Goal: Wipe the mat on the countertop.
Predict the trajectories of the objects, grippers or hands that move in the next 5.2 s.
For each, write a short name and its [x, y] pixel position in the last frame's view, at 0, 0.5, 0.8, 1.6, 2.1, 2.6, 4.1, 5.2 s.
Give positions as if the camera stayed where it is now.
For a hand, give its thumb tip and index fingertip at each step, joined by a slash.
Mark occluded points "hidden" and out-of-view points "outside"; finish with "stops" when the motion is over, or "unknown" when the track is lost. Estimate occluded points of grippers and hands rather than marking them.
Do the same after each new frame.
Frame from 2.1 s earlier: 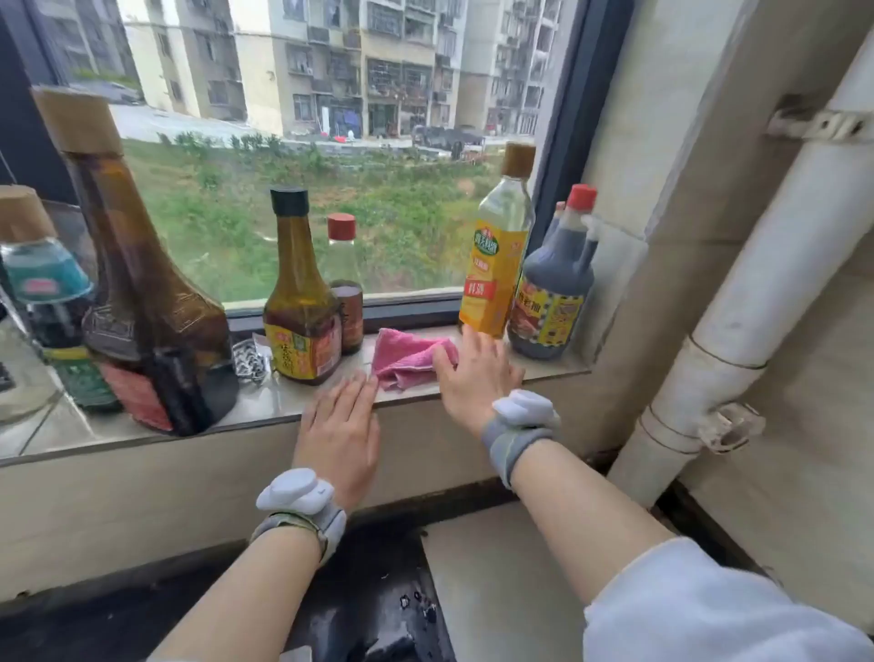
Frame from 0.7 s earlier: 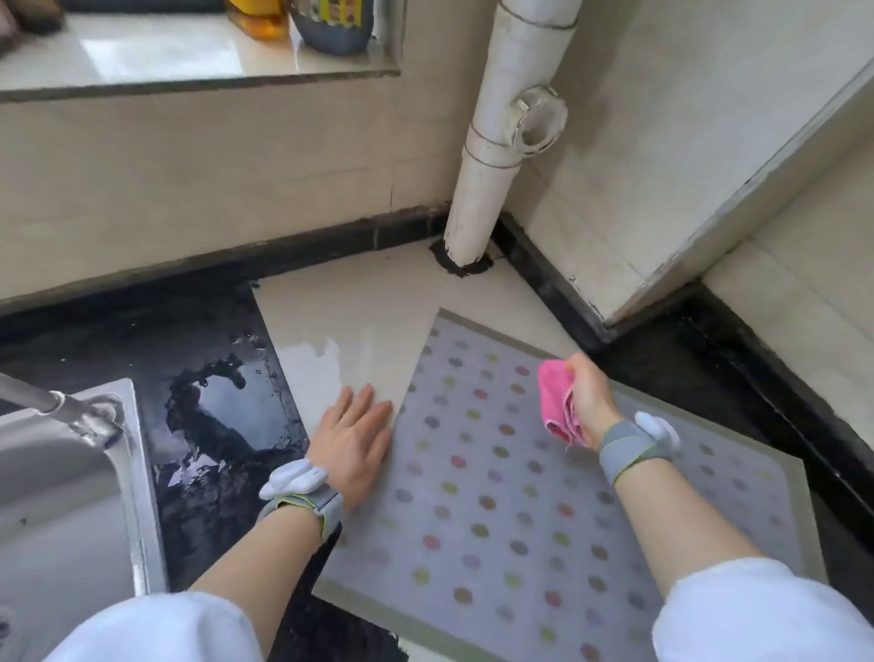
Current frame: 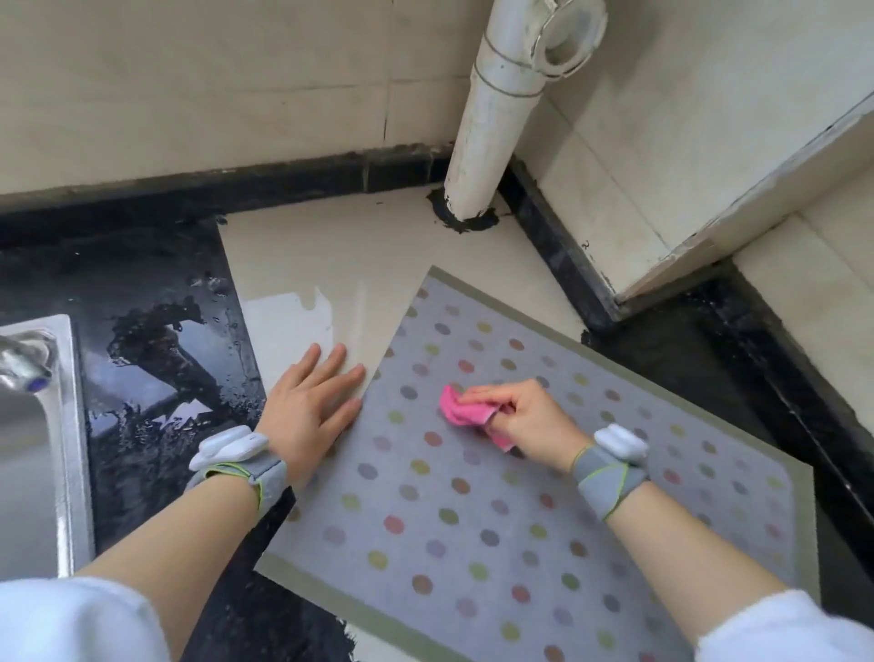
pink cloth: [471, 412] [423, 425] [455, 283] [398, 483] [498, 417] [496, 352] [314, 604] [413, 435]
left hand: [357, 399]/[360, 363] [358, 398]/[361, 362] [358, 395]/[362, 359] [361, 397]/[362, 364] [359, 396]/[359, 364] [361, 394]/[362, 361] [288, 509]/[300, 475] [287, 507]/[301, 475]
right hand: [474, 417]/[457, 397] [444, 436]/[415, 417] [460, 299]/[447, 277] [431, 487]/[390, 474] [520, 432]/[494, 406] [516, 372]/[496, 338] [348, 601]/[295, 582] [430, 453]/[416, 414]

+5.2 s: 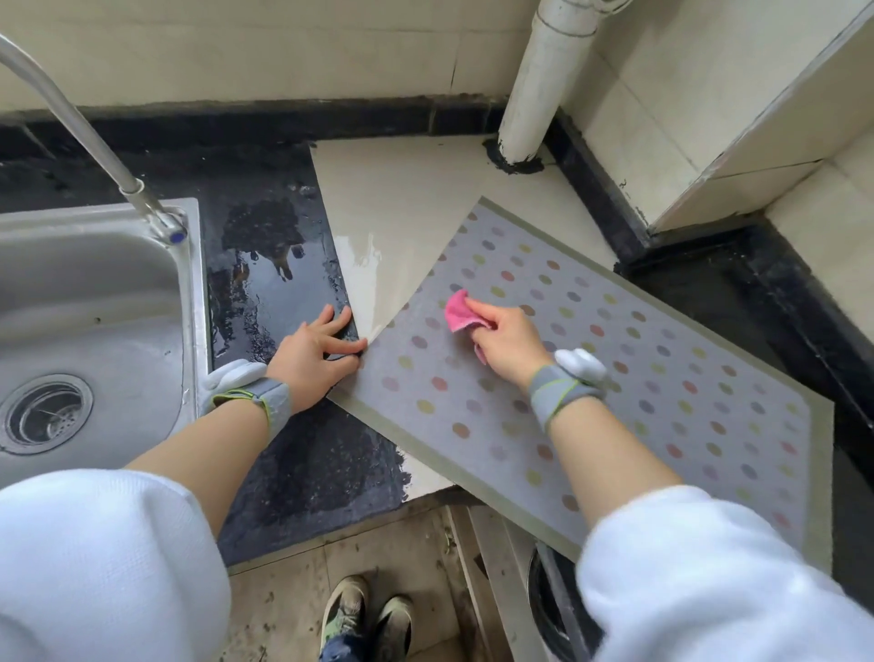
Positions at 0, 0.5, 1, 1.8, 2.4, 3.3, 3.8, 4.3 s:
pink cloth: [462, 313] [488, 357] [458, 487] [536, 356] [523, 329] [596, 278] [477, 468] [460, 348]
left hand: [356, 354]/[367, 335] [357, 352]/[370, 334] [361, 357]/[369, 354] [428, 301]/[433, 280] [430, 300]/[434, 278] [429, 299]/[435, 277] [435, 303]/[441, 289] [366, 365]/[370, 329]
right hand: [475, 329]/[464, 300] [508, 374]/[489, 345] [487, 485]/[445, 460] [558, 360]/[524, 339] [544, 334]/[514, 308] [609, 285]/[593, 259] [501, 466]/[461, 443] [477, 355]/[452, 331]

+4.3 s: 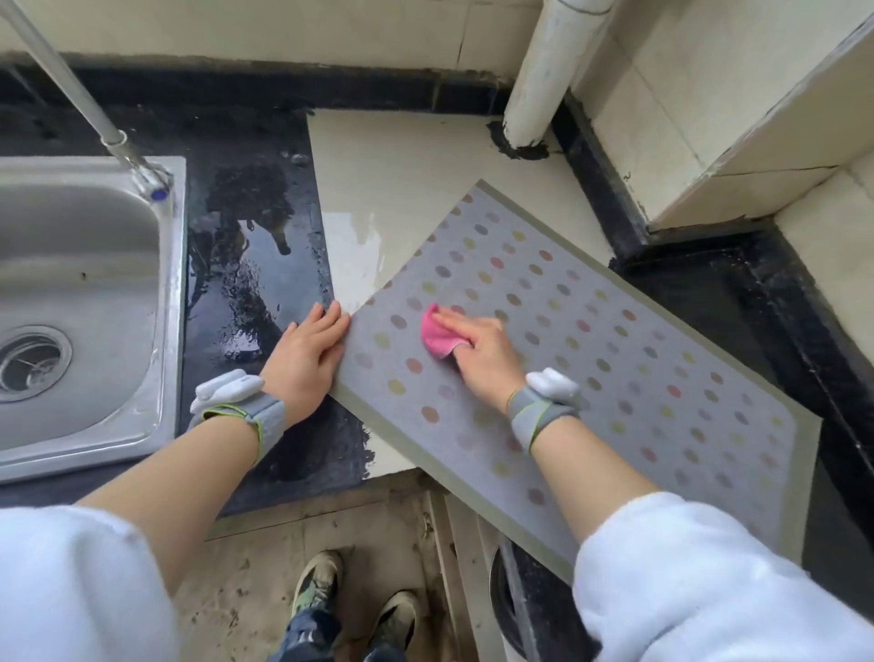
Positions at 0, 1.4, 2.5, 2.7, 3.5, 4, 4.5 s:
pink cloth: [440, 333] [425, 493] [526, 394] [538, 384] [463, 462] [412, 531] [332, 433]
left hand: [339, 341]/[348, 305] [332, 358]/[343, 308] [444, 335]/[430, 316] [446, 333]/[429, 316] [423, 358]/[420, 333] [387, 410]/[384, 379] [316, 397]/[319, 423]
right hand: [455, 341]/[433, 314] [454, 503]/[414, 462] [544, 401]/[513, 377] [548, 386]/[523, 363] [482, 467]/[454, 438] [438, 535]/[403, 499] [351, 453]/[335, 400]

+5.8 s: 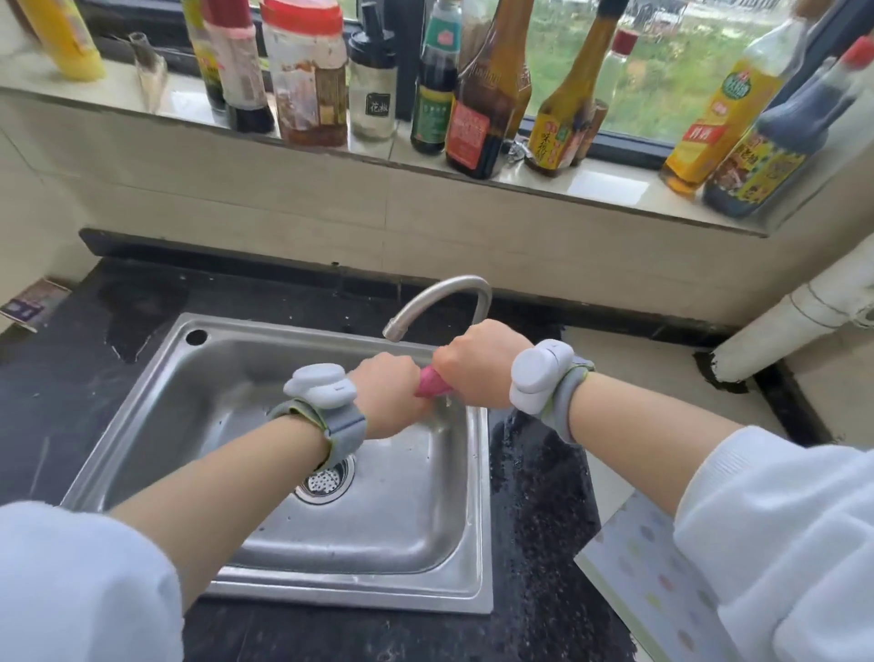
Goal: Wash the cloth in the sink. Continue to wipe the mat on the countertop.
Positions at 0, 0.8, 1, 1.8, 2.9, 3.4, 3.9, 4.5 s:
pink cloth: [432, 382] [410, 396] [432, 425] outside outside outside outside [862, 591]
left hand: [431, 398]/[407, 407] [411, 390]/[391, 384] [423, 423]/[429, 394] outside/[747, 618] [762, 608]/[728, 552] [755, 606]/[727, 551] [785, 621]/[727, 551] [758, 606]/[724, 550]
right hand: [456, 370]/[465, 380] [395, 433]/[425, 413] [422, 455]/[452, 452] outside outside outside outside outside/[862, 576]

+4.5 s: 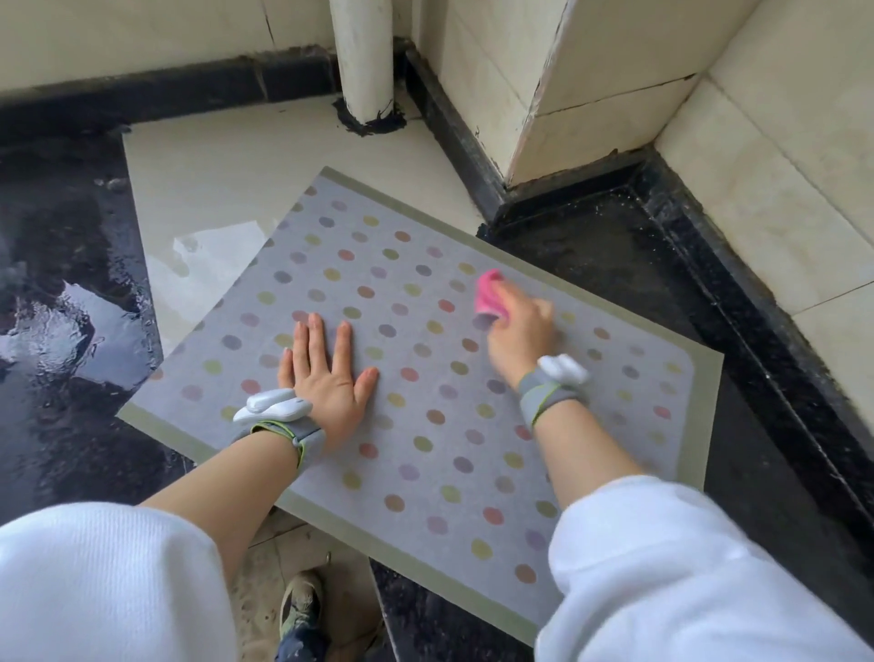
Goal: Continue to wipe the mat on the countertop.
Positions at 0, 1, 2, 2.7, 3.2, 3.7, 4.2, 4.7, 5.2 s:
pink cloth: [489, 295] [428, 468] [672, 615] [388, 507] [420, 438] [427, 380] [315, 458] [651, 471] [320, 509]
left hand: [370, 362]/[341, 320] [311, 415]/[283, 365] [292, 441]/[277, 381] [287, 450]/[280, 384] [281, 455]/[281, 382] stops
right hand: [515, 322]/[490, 279] [457, 491]/[432, 439] [680, 649]/[685, 593] [396, 548]/[398, 481] [431, 478]/[430, 419] [448, 412]/[436, 365] [338, 479]/[312, 431] [655, 497]/[633, 454] [337, 536]/[317, 483]

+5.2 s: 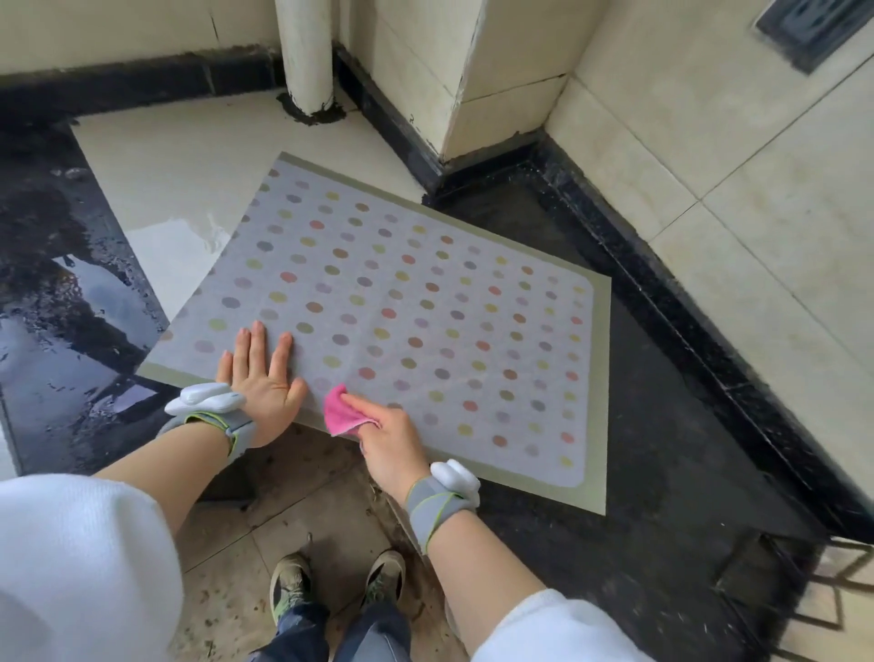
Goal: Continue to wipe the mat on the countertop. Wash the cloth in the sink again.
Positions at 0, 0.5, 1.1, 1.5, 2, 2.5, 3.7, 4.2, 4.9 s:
pink cloth: [343, 414] [572, 473] [358, 389] [328, 406] [342, 332] [273, 318] [207, 380] outside outside
left hand: [303, 377]/[285, 330] [271, 386]/[234, 340] [247, 380]/[224, 339] [237, 381]/[205, 334] [241, 372]/[205, 341] [187, 392]/[150, 354] [170, 360]/[182, 393] outside outside
right hand: [362, 430]/[336, 396] [568, 500]/[568, 465] [369, 418]/[361, 369] [340, 429]/[323, 385] [358, 356]/[340, 315] [299, 334]/[271, 304] [243, 380]/[200, 349] outside outside

